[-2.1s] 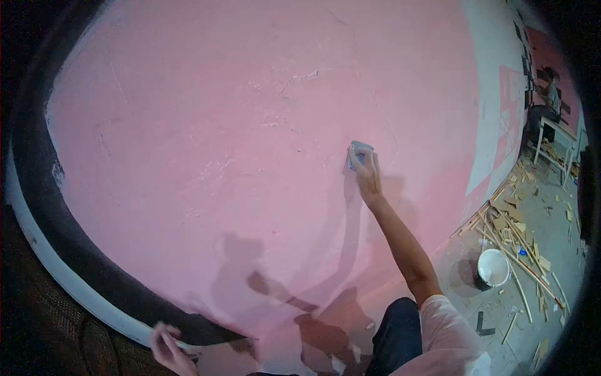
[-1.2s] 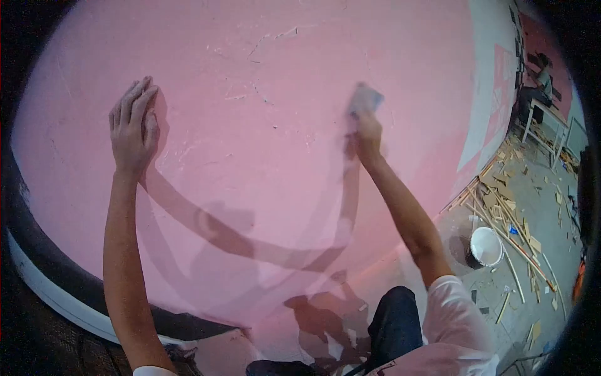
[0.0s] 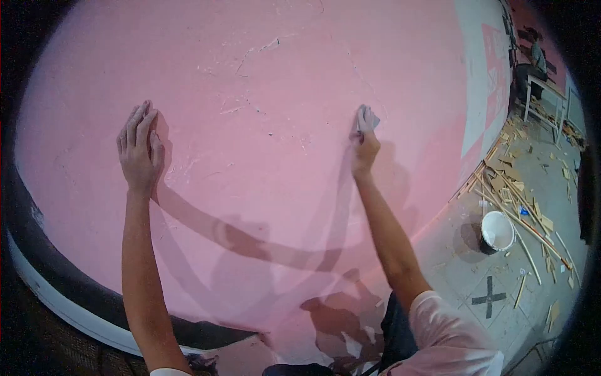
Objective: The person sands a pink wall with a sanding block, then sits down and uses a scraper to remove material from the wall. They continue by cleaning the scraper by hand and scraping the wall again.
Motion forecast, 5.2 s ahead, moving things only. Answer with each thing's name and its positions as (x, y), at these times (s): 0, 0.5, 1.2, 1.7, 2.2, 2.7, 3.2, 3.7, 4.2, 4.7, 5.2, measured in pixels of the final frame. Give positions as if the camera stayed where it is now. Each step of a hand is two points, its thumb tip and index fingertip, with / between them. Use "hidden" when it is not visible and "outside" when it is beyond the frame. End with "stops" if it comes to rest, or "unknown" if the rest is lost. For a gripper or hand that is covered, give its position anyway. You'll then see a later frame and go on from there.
folded gray sandpaper: (368, 120) (332, 127) (323, 161) (321, 160) (320, 141) (251, 88) (247, 74) (236, 89) (230, 98) (241, 97) (238, 100)
left hand: (150, 132)/(154, 110) (150, 134)/(153, 113) (150, 135)/(155, 116) (150, 135)/(154, 119) (148, 137)/(153, 121) (149, 139)/(150, 122) (152, 142)/(148, 121) (151, 141)/(145, 122) (151, 146)/(142, 131) (145, 145)/(139, 130) (147, 143)/(139, 126)
right hand: (347, 139)/(349, 122) (314, 153)/(302, 139) (312, 170)/(307, 152) (311, 167)/(306, 146) (317, 163)/(305, 142) (262, 108)/(245, 99) (254, 104)/(229, 101) (254, 104)/(227, 100) (244, 112)/(220, 108) (256, 116)/(226, 112) (254, 117)/(221, 114)

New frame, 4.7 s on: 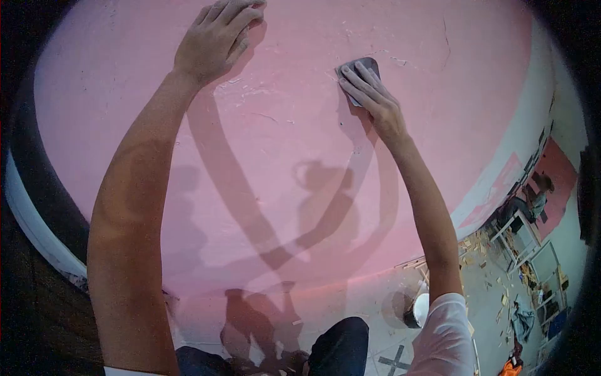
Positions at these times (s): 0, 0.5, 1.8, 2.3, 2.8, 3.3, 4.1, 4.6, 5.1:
folded gray sandpaper: (360, 79) (357, 79) (347, 62) (345, 78) (349, 88) (399, 109) (391, 80) (367, 74) (365, 69)
left hand: (247, 33)/(260, 14) (248, 34)/(261, 11) (244, 27)/(255, 8) (242, 25)/(251, 9) stops
right hand: (352, 102)/(341, 78) (350, 102)/(336, 76) (346, 86)/(336, 66) (339, 95)/(332, 80) (350, 104)/(338, 85) (404, 109)/(394, 98) (400, 75)/(396, 60) (355, 95)/(348, 67) (356, 89)/(351, 64)

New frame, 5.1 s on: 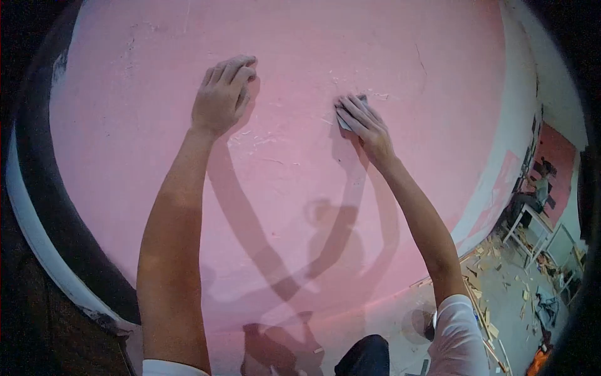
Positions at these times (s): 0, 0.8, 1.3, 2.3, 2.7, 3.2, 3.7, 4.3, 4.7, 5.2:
folded gray sandpaper: (351, 111) (342, 76) (329, 95) (314, 75) (278, 116) (277, 99) (268, 110) (290, 108) (295, 120) (292, 107)
left hand: (247, 85)/(253, 70) (246, 86)/(250, 72) (246, 86)/(251, 72) (236, 81)/(241, 62) (233, 82)/(239, 63) (230, 81)/(232, 60) (223, 80)/(223, 59) stops
right hand: (347, 128)/(339, 109) (328, 93)/(323, 77) (322, 118)/(315, 108) (304, 100)/(299, 92) (285, 118)/(280, 113) (286, 103)/(278, 101) (280, 100)/(275, 92) (295, 124)/(291, 118) (291, 131)/(282, 118) (290, 118)/(286, 110)

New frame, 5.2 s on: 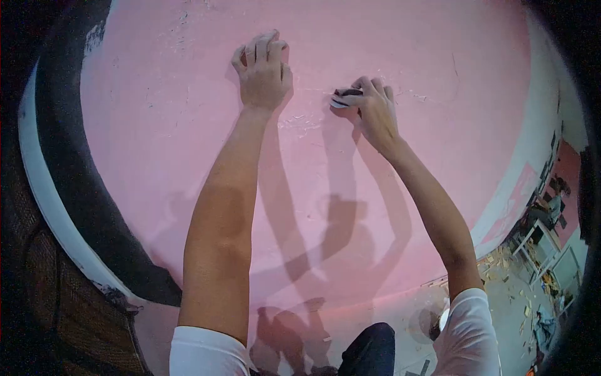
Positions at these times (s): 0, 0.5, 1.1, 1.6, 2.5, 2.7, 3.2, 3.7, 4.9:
folded gray sandpaper: (346, 98) (339, 93) (330, 101) (334, 120) (348, 283) (351, 289) (366, 283) (364, 279) (348, 306)
left hand: (282, 64)/(285, 46) (282, 64)/(285, 46) (282, 65)/(285, 46) (283, 65)/(286, 48) (343, 284)/(334, 251) (343, 290)/(326, 262) (354, 284)/(337, 258) (361, 281)/(349, 261) (298, 319)/(290, 303)
right hand: (344, 107)/(341, 100) (338, 107)/(340, 99) (334, 111)/(331, 103) (343, 129)/(337, 119) (347, 287)/(350, 282) (351, 289)/(352, 283) (365, 286)/(368, 280) (365, 283)/(367, 276) (343, 309)/(342, 303)

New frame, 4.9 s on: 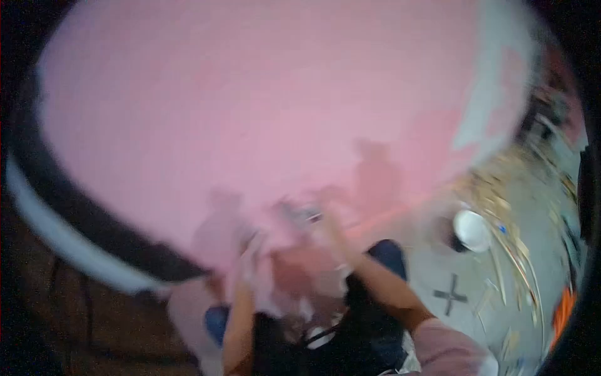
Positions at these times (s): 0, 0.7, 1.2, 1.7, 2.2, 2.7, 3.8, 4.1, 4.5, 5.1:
folded gray sandpaper: (304, 215) (268, 221) (277, 218) (274, 224) (275, 217) (273, 228) (272, 233) stops
left hand: (254, 240)/(248, 225) (250, 243)/(244, 230) (250, 227)/(241, 218) (252, 225)/(243, 217) (250, 232)/(248, 237) (255, 235)/(253, 241) (257, 236)/(250, 244) (256, 235)/(251, 243) (257, 235)/(252, 242) (261, 241)/(259, 242)
right hand: (299, 220)/(296, 213) (271, 224)/(271, 216) (279, 221)/(275, 213) (274, 222)/(270, 218) (276, 219)/(273, 209) (267, 230)/(271, 224) (263, 235)/(263, 229) stops

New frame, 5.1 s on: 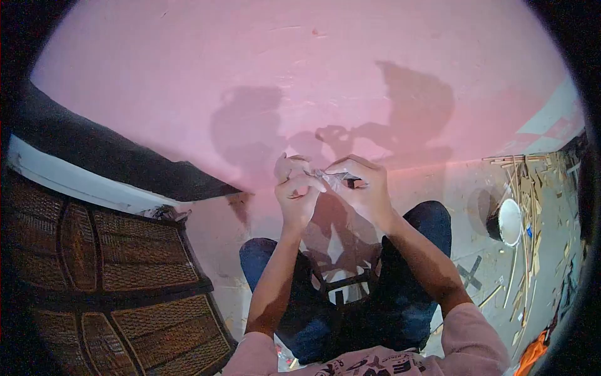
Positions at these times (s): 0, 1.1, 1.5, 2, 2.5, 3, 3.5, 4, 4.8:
folded gray sandpaper: (337, 180) (339, 182) (337, 182) (356, 157) (341, 163) (342, 165) (338, 167) stops
left hand: (320, 185)/(320, 187) (318, 185)/(323, 186) (319, 186)/(323, 187) (311, 173)/(304, 173) (314, 166)/(301, 152) (305, 159)/(317, 152) (304, 161)/(314, 149) (310, 159)/(324, 149) (309, 164)/(320, 161)
right hand: (331, 182)/(331, 172) (333, 184)/(332, 172) (333, 183)/(330, 171) (344, 156)/(347, 150) (333, 165)/(337, 155) (335, 169)/(336, 155) (328, 170)/(330, 157) (333, 165)/(327, 159) (333, 167)/(328, 161)

